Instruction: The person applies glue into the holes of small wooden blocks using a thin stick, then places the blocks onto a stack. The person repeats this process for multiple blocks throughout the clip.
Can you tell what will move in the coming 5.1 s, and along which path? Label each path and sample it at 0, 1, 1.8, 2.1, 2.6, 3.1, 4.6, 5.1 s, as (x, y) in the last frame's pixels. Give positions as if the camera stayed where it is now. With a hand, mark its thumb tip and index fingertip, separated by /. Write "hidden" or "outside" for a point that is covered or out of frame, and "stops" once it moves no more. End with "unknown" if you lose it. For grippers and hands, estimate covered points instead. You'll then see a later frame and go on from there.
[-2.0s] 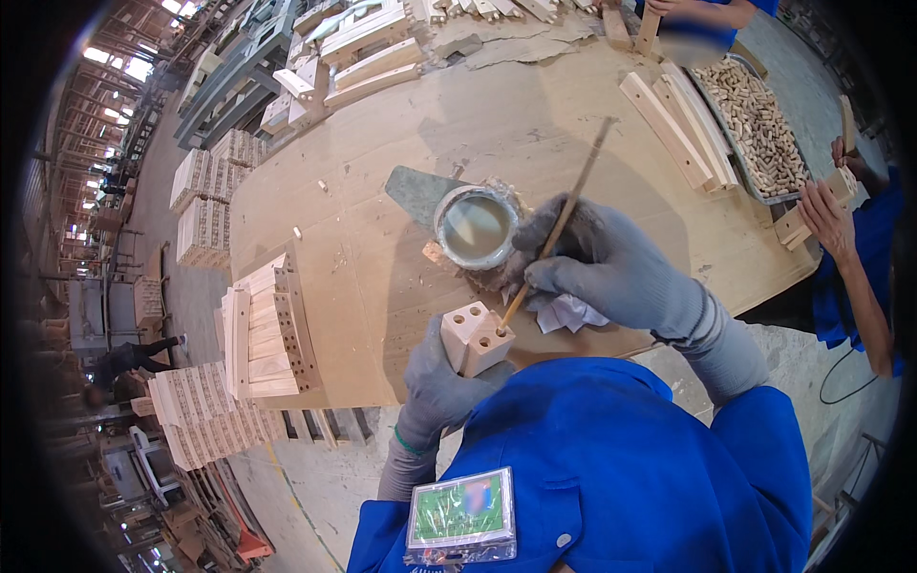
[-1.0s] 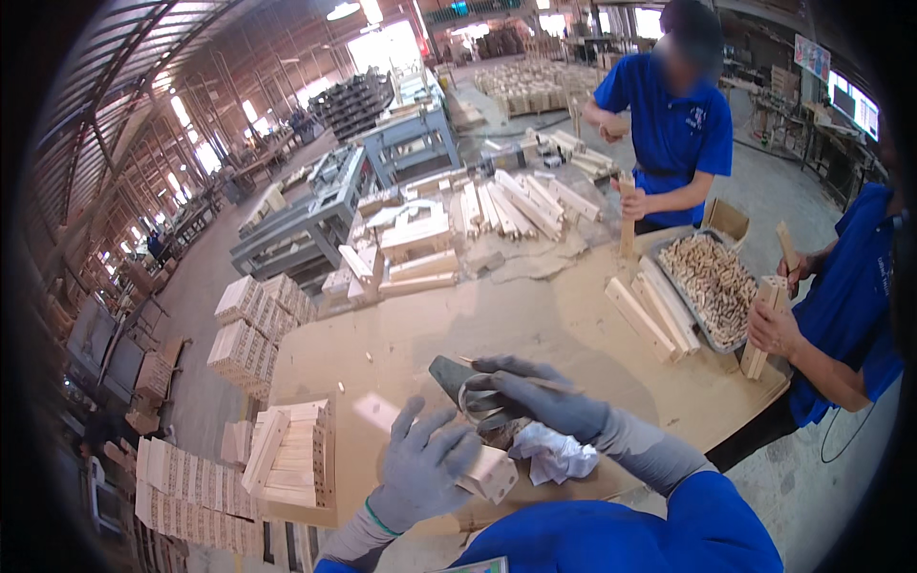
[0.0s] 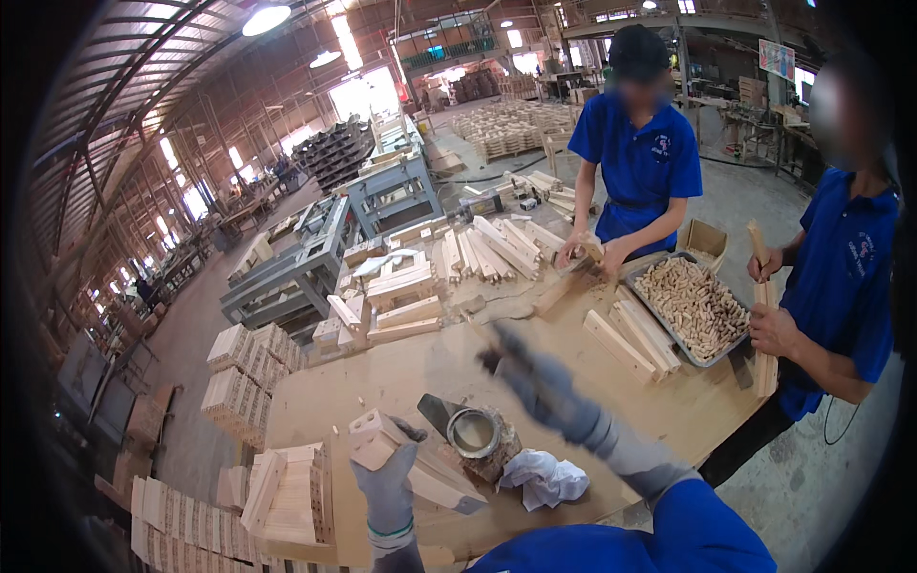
thin wooden glue stick: (524, 370) (526, 425) (526, 425) (529, 456) (518, 406) (522, 415) (512, 415) (502, 422)
pair of drilled wooden blocks: (413, 461) (423, 519) (451, 513) (450, 513) (462, 511) (458, 511) (471, 511) (473, 509)
left hand: (410, 448)/(383, 416) (448, 532)/(426, 504) (472, 526)/(452, 497) (471, 525)/(451, 498) (484, 526)/(461, 494) (478, 527)/(456, 495) (494, 525)/(470, 491) (497, 525)/(474, 491)
right hand: (506, 387)/(488, 350) (513, 436)/(516, 431) (508, 438)/(510, 432) (516, 462)/(523, 457) (499, 423)/(500, 417) (526, 408)/(523, 407) (496, 430)/(493, 431) (485, 451)/(482, 436)

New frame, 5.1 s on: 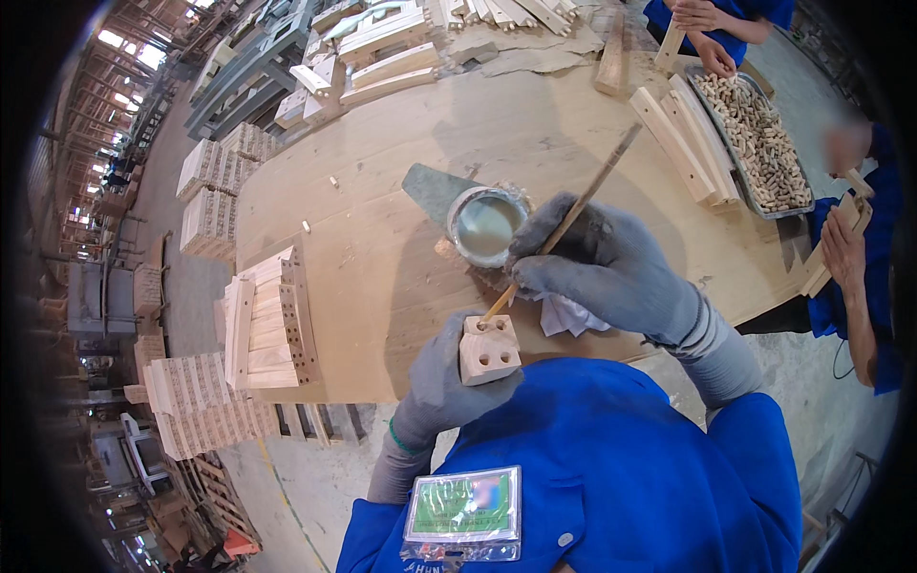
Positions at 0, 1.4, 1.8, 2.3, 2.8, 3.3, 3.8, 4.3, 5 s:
thin wooden glue stick: (562, 225) (578, 244) (573, 244) (561, 248) (561, 249) (641, 249) (621, 214) (652, 141) (649, 264)
pair of drilled wooden blocks: (489, 350) (472, 341) (475, 345) (482, 346) (485, 347) (478, 336) (563, 194) (664, 162) (659, 153)
left hand: (520, 375)/(491, 322) (504, 368)/(474, 316) (504, 372)/(473, 321) (512, 371)/(482, 316) (513, 367)/(487, 319) (516, 363)/(478, 300) (525, 221)/(492, 165) (440, 281)/(431, 229) (360, 312)/(308, 285)
right hand: (527, 277)/(522, 246) (541, 295)/(533, 267) (532, 311)/(520, 284) (522, 287)/(513, 270) (516, 329)/(512, 298) (621, 269)/(597, 229) (586, 260)/(613, 191) (634, 156)/(645, 134) (619, 244)/(628, 203)

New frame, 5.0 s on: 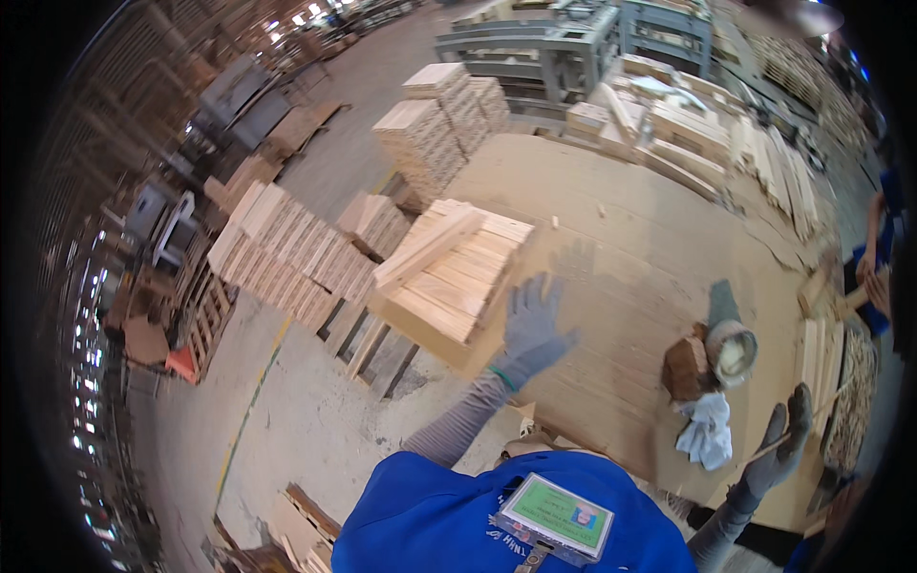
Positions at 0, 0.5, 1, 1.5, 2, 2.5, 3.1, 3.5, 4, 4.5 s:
thin wooden glue stick: (788, 434) (755, 427) (714, 417) (666, 404) (710, 414) (785, 392) (757, 393) (753, 406) (774, 399) (779, 397)
pair of drilled wooden blocks: (427, 248) (425, 247) (472, 244) (657, 410) (685, 412) (609, 378) (641, 388) (662, 395) (674, 414) (672, 414)
left hand: (575, 331)/(555, 276) (478, 239)/(460, 212) (522, 241)/(496, 202) (649, 426)/(652, 390) (652, 403)/(646, 369) (609, 402)/(614, 382) (627, 422)/(637, 366) (641, 430)/(658, 378) (652, 447)/(672, 394) (650, 449)/(671, 393)
right hand: (782, 413)/(802, 392) (751, 359)/(769, 331) (754, 359)/(768, 333) (647, 423)/(647, 394) (683, 432)/(704, 386) (780, 392)/(782, 385) (748, 389)/(749, 385) (766, 406)/(769, 407) (742, 402)/(745, 396) (759, 395)/(760, 393)

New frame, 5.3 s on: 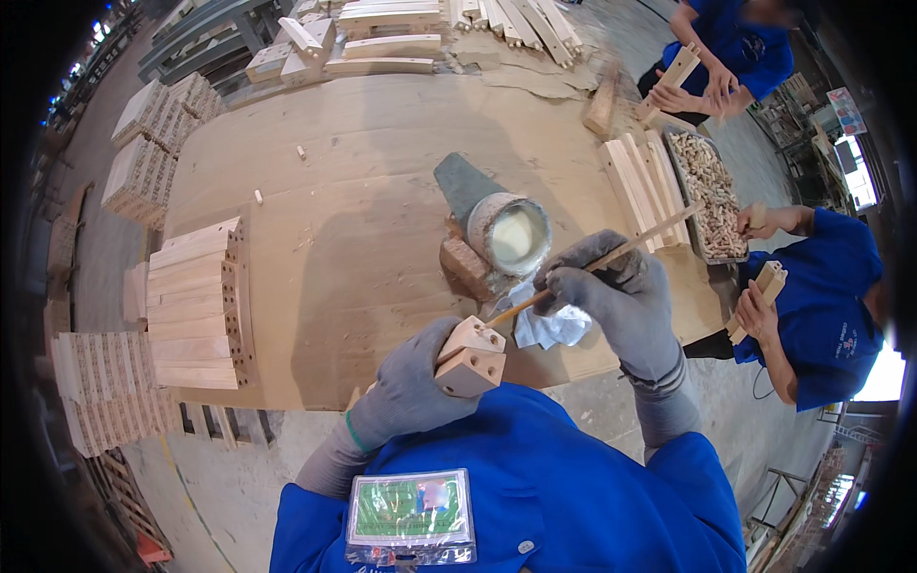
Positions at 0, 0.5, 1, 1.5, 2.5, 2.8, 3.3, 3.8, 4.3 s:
thin wooden glue stick: (595, 265) (595, 253) (606, 291) (598, 286) (592, 281) (609, 294) (560, 283) (516, 241) (588, 251)
pair of drilled wooden blocks: (470, 357) (462, 347) (466, 343) (473, 346) (463, 342) (460, 342) (450, 319) (481, 257) (380, 290)
left hand: (476, 391)/(465, 324) (468, 382)/(453, 314) (471, 378)/(455, 312) (480, 381)/(467, 317) (474, 375)/(460, 310) (472, 376)/(456, 313) (490, 367)/(491, 337) (437, 297)/(400, 233) (430, 320)/(383, 268)
right hand: (563, 280)/(561, 269) (572, 255)/(570, 248) (604, 287)/(605, 281) (548, 309)/(546, 291) (545, 310)/(547, 289) (560, 315)/(563, 295) (519, 244)/(498, 196) (455, 278)/(466, 172) (597, 265)/(576, 230)

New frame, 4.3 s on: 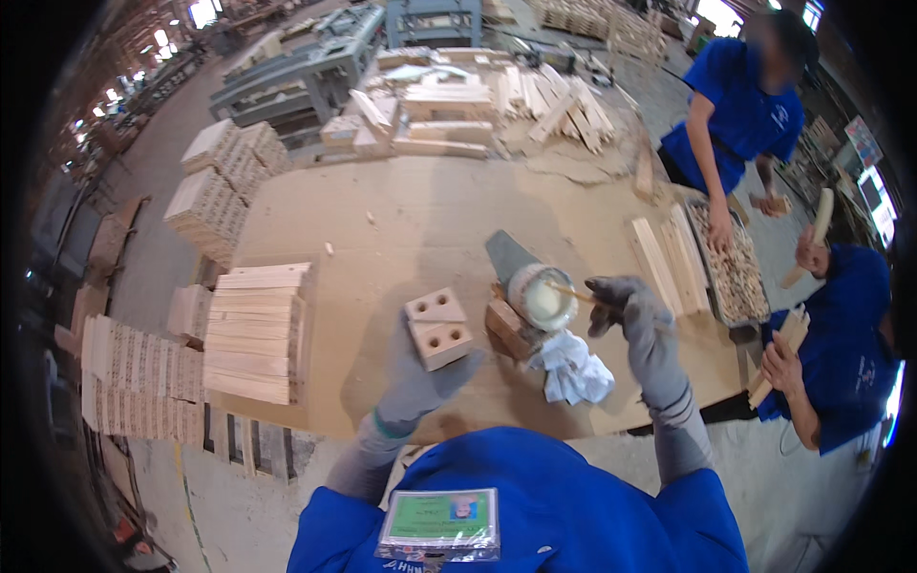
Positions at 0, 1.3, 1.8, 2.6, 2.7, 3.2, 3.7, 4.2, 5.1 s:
thin wooden glue stick: (599, 302) (620, 306) (613, 301) (604, 301) (604, 300) (632, 285) (608, 355) (608, 326) (600, 314)
pair of drilled wooden blocks: (438, 328) (500, 378) (506, 381) (510, 384) (510, 383) (500, 378) (492, 375) (505, 375) (506, 371)
left hand: (475, 356)/(443, 311) (510, 405)/(495, 355) (516, 407)/(503, 358) (520, 407)/(506, 360) (520, 407)/(507, 360) (508, 401)/(497, 355) (502, 402)/(486, 350) (512, 403)/(499, 355) (516, 401)/(500, 347)
right hand: (605, 311)/(591, 287) (595, 315)/(598, 307) (574, 318)/(577, 310) (567, 325)/(568, 308) (568, 326)/(569, 308) (613, 290)/(608, 287) (586, 340)/(594, 340) (583, 338)/(585, 326) (578, 325)/(579, 314)

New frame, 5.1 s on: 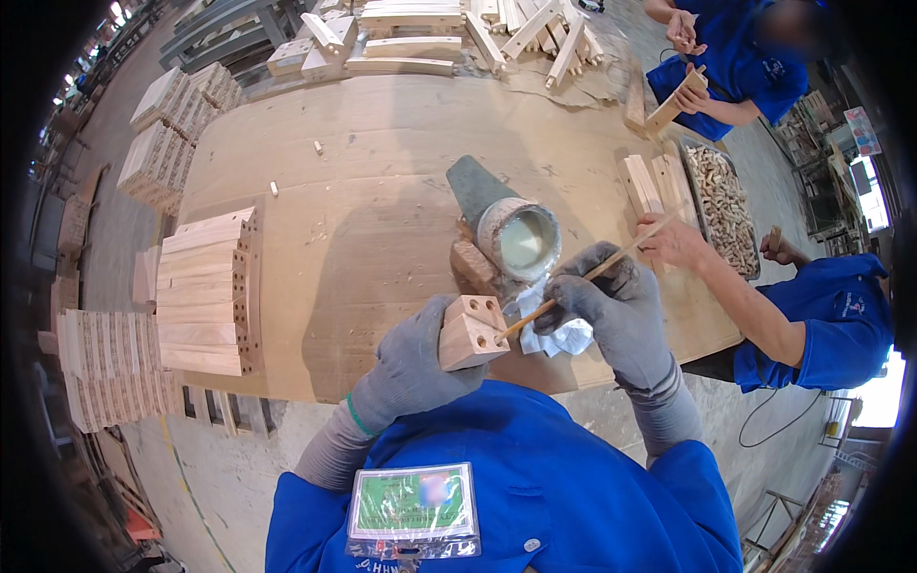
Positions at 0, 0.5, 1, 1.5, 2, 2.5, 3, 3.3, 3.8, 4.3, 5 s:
thin wooden glue stick: (593, 274) (608, 281) (612, 285) (615, 290) (602, 344) (607, 337) (627, 229) (634, 290) (308, 362) (254, 308) (282, 323)
pair of drilled wooden blocks: (473, 332) (470, 334) (318, 294) (335, 284) (452, 326) (605, 293) (663, 228) (665, 236) (665, 236) (665, 236) hidden
pair of drilled wooden blocks: (201, 361) (201, 361) (201, 361) (201, 361) (201, 361) (201, 361) (201, 361) (201, 361) (201, 361) (216, 351) (230, 344)
left hand: (486, 369)/(465, 304) (481, 367)/(461, 308) (309, 261)/(310, 242) (261, 246)/(295, 238) (325, 229)/(371, 218) (575, 325)/(555, 269) (462, 377)/(431, 346) (428, 378)/(392, 348) (233, 379)/(203, 368) (175, 337)/(180, 323) (198, 346)/(195, 336)
right hand: (564, 286)/(565, 271) (561, 304)/(562, 284) (576, 264)/(598, 267) (587, 283)/(591, 277) (562, 364)/(572, 278) (586, 335)/(616, 286) (619, 227)/(645, 198) (608, 262)/(633, 213) (302, 388)/(276, 324) (272, 362)/(243, 318) (298, 365)/(264, 301)

